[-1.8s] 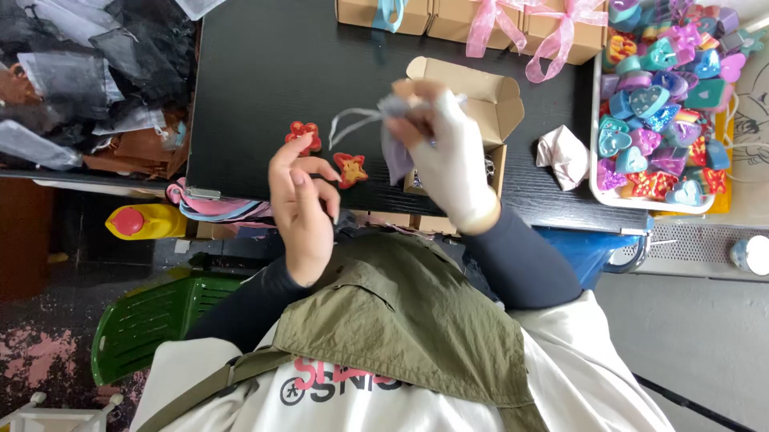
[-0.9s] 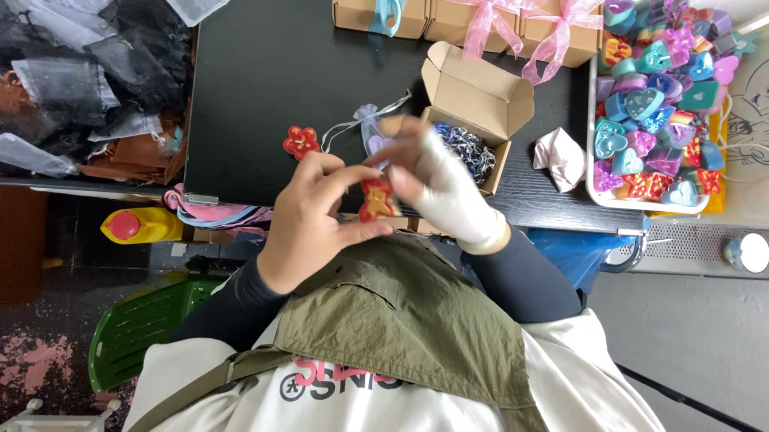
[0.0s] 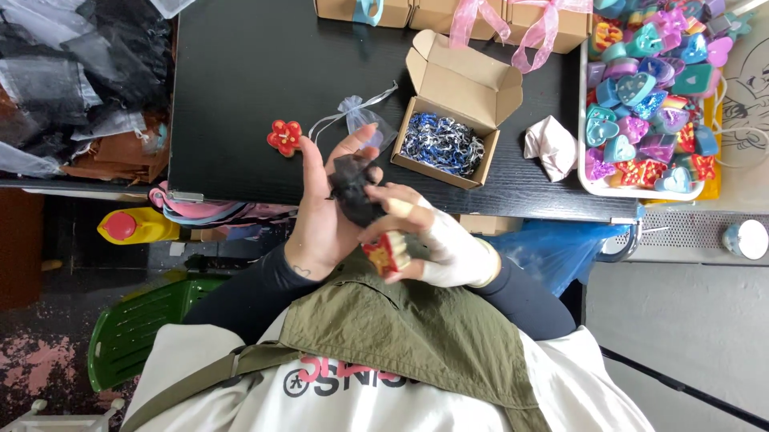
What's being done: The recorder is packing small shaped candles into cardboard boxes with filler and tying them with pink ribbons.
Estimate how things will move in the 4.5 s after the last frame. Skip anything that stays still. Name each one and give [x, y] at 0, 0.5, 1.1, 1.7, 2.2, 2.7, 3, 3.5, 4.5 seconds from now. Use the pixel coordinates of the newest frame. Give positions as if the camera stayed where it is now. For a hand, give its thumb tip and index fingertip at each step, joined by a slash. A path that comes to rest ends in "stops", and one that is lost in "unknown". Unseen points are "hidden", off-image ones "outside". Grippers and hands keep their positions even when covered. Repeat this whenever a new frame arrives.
red and yellow star candle: [386, 253] [409, 227] [452, 228] [450, 226] [438, 242] [439, 272] [455, 244] [434, 225] [408, 222]
black organza pouch: [354, 190] [368, 201] [391, 213] [394, 248] [385, 235] [396, 246] [398, 233] [397, 218] [398, 235]
left hand: [297, 141]/[370, 129] [337, 156]/[385, 149] [388, 214]/[373, 189] [395, 223]/[391, 218] [371, 190]/[388, 164] [401, 289]/[415, 265] [397, 257]/[412, 224] [395, 222]/[405, 189] [424, 261]/[417, 206]
right hand: [389, 283]/[380, 201] [418, 254]/[426, 168] [466, 250]/[463, 163] [474, 235]/[440, 151] [456, 263]/[432, 179] [448, 300]/[420, 234] [453, 280]/[452, 223] [436, 251]/[446, 192] [420, 243]/[410, 196]

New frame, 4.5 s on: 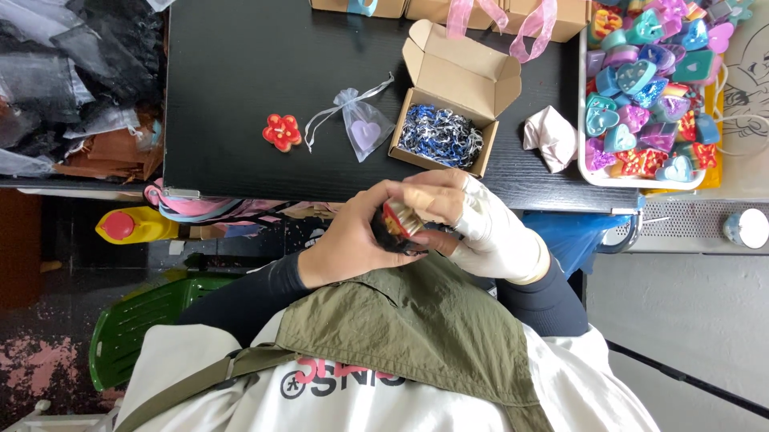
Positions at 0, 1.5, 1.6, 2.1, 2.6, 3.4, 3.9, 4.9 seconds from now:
red and yellow star candle: [400, 220] [397, 220] [396, 221] [402, 243] [404, 213] [398, 226] [409, 242] [388, 231]
black organza pouch: [392, 233] [393, 232] [392, 231] [406, 261] [403, 230] [400, 235] [405, 233] [390, 225]
left hand: [420, 258]/[411, 203] [406, 260]/[415, 212] [408, 263]/[413, 217] [396, 238]/[418, 222] [412, 242]/[412, 193] [413, 246]/[413, 202] [405, 220]/[413, 202] [373, 165]/[393, 187]
right hand: [414, 241]/[401, 194] [415, 220]/[427, 207] [413, 224]/[425, 205] [419, 226]/[427, 228] [430, 222]/[442, 199] [413, 222]/[424, 215] [417, 230]/[440, 227] [423, 252]/[432, 259]

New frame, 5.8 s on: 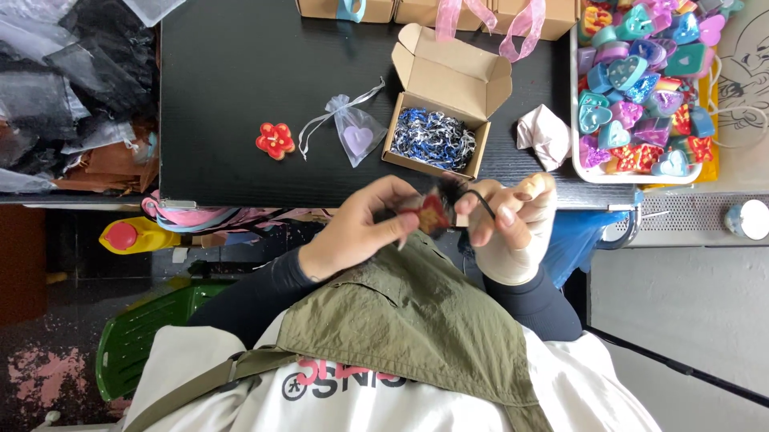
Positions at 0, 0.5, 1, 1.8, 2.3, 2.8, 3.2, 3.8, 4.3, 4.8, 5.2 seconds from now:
red and yellow star candle: [429, 215] [421, 201] [453, 136] [392, 147] [400, 142] stops
red flower candle: [275, 140] [275, 140] [275, 140] [275, 140] [275, 140] [373, 212] [417, 250] [424, 253] [409, 195] [396, 205] [416, 194]
black organza pouch: [433, 209] [415, 199] [454, 136] [393, 153] [405, 143] stops
cardboard box with shredded filler: [440, 124] [440, 124] [437, 128] [414, 133] stops
left hand: [414, 221]/[420, 208] [415, 200]/[405, 191] [397, 183]/[403, 174] [398, 199]/[403, 193] [300, 152]/[256, 102] [386, 232]/[371, 177] [416, 289]/[432, 228] [324, 140]/[365, 115] [319, 160]/[351, 120] [319, 148]/[364, 111] [365, 175]/[380, 119]
right hand: [502, 209]/[519, 195] [416, 224]/[418, 184] [444, 158]/[455, 117] [401, 164]/[398, 128] [464, 162]/[480, 160] [428, 233]/[432, 167] [437, 264]/[417, 191] [430, 284]/[430, 209] [395, 231]/[434, 173] [390, 240]/[427, 184] [403, 227]/[448, 175]

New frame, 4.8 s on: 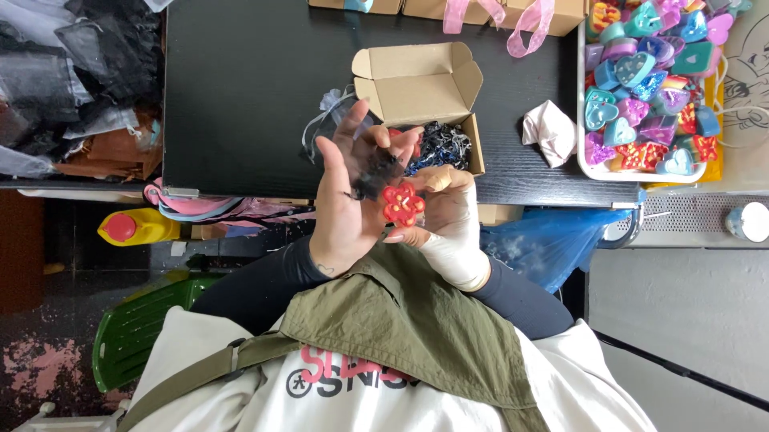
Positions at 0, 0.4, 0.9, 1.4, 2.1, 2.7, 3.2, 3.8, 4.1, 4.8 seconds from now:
red flower candle: [401, 204] [421, 194] [411, 189] [396, 177] [425, 185] [402, 198] [420, 213] [390, 224] [382, 228] [467, 159]
black organza pouch: [367, 164] [374, 177] [407, 175] [396, 161] [428, 186] [418, 196] [430, 204] [397, 218] [388, 225] [474, 154]
left hand: [324, 144]/[370, 107] [370, 174]/[387, 116] [365, 154]/[423, 129] [361, 139]/[424, 140] [394, 210]/[422, 141] [418, 221]/[417, 190] [405, 216]/[415, 186] [381, 173]/[415, 178] [356, 159]/[379, 175] [421, 196]/[413, 187]
right hand: [393, 239]/[432, 183] [406, 226]/[454, 175] [393, 224]/[454, 205] [402, 200]/[487, 188] [452, 189]/[502, 154] [448, 208]/[504, 161] [434, 225]/[455, 232] [423, 240]/[477, 234] [452, 271]/[503, 263] [488, 142]/[511, 110]

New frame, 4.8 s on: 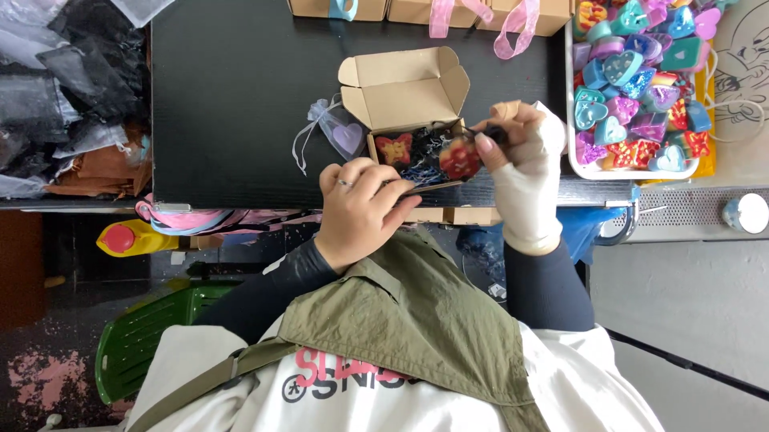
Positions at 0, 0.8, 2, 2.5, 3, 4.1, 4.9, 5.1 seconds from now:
red flower candle: [459, 158] [445, 177] [445, 159] [451, 154] [432, 162] stops
sheer pouch with purple heart candle: [344, 134] [344, 134] [344, 134] [344, 134] [344, 134] [356, 140] [412, 177] [407, 174]
black organza pouch: [466, 154] [445, 173] [444, 150] [449, 146] [446, 154] [428, 151] stops
left hand: [415, 197]/[407, 188] [391, 197]/[401, 194] [433, 177]/[438, 148] [435, 164]/[434, 146] [431, 145]/[433, 143] [351, 161]/[349, 115] [391, 177]/[403, 168] [387, 173]/[397, 166]
right hand: [480, 142]/[501, 109] [446, 156]/[436, 145] [449, 142]/[459, 127] [453, 167]/[465, 149] [469, 155]/[480, 142] [453, 177]/[471, 172] [440, 178]/[455, 158] [439, 180]/[457, 158]

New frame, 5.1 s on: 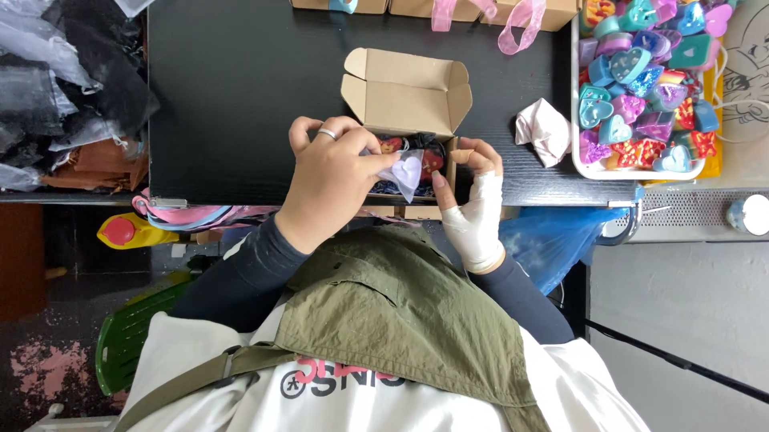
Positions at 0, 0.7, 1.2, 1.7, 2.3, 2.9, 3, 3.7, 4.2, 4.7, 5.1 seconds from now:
sheer pouch with purple heart candle: [404, 172] [402, 174] [404, 179] [406, 182] [396, 179] [378, 178] [377, 177] [398, 181] [401, 173] [408, 180] hidden
cardboard box with shredded filler: [405, 142] [406, 141] [406, 141] [406, 141] [408, 145] [407, 144] [408, 141] [410, 138] [410, 138] [424, 154] [397, 193]
left hand: [384, 171]/[393, 163] [383, 165]/[389, 167] [388, 180]/[393, 176] [390, 187]/[385, 187] [378, 218]/[364, 195] [357, 207]/[350, 189] [352, 203]/[347, 195] [385, 180]/[363, 181] [394, 206]/[330, 84] [399, 209]/[359, 106] [362, 209]/[353, 149]
right hand: [437, 177]/[455, 155] [405, 188]/[407, 161] [412, 168]/[417, 152] [410, 169]/[415, 154] [413, 209]/[418, 197] [381, 232]/[371, 194] [379, 237]/[371, 193] [387, 230]/[396, 184] [422, 183]/[440, 144] [481, 202]/[514, 106] [419, 249]/[519, 157]

